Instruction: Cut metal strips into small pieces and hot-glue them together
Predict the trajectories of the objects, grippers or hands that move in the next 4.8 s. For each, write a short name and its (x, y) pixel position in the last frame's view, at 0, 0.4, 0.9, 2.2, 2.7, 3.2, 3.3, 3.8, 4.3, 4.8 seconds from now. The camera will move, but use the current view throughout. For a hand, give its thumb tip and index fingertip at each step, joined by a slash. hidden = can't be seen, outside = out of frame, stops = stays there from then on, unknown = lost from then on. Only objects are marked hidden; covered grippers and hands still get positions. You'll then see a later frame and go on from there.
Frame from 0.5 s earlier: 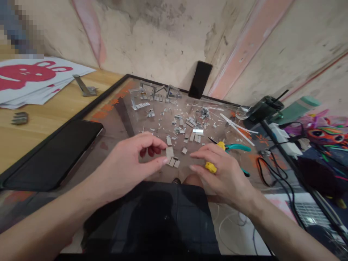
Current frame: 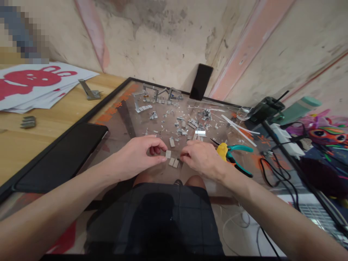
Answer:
small rectangular metal piece: (168, 154) (174, 158) (186, 160) stops
small square metal piece: (187, 151) (187, 151) (187, 151) (187, 151) (187, 151) (189, 149) (194, 148) (191, 156) (174, 156) (166, 156)
left hand: (166, 156)/(166, 154) (169, 163)/(170, 159) (180, 164)/(181, 160) (183, 163)/(181, 158) (181, 144)/(182, 145) (191, 151)/(190, 149) (195, 150)/(193, 147) (193, 161)/(191, 154) (174, 160)/(173, 155) (165, 158)/(165, 155)
right hand: (184, 155)/(184, 159) (187, 145)/(188, 149) (200, 159)/(199, 161) (202, 162)/(202, 160) (207, 160)/(205, 158) (207, 160)/(205, 158) (207, 160)/(205, 158) (204, 162)/(202, 160) (212, 165)/(209, 164) (192, 165)/(193, 163)

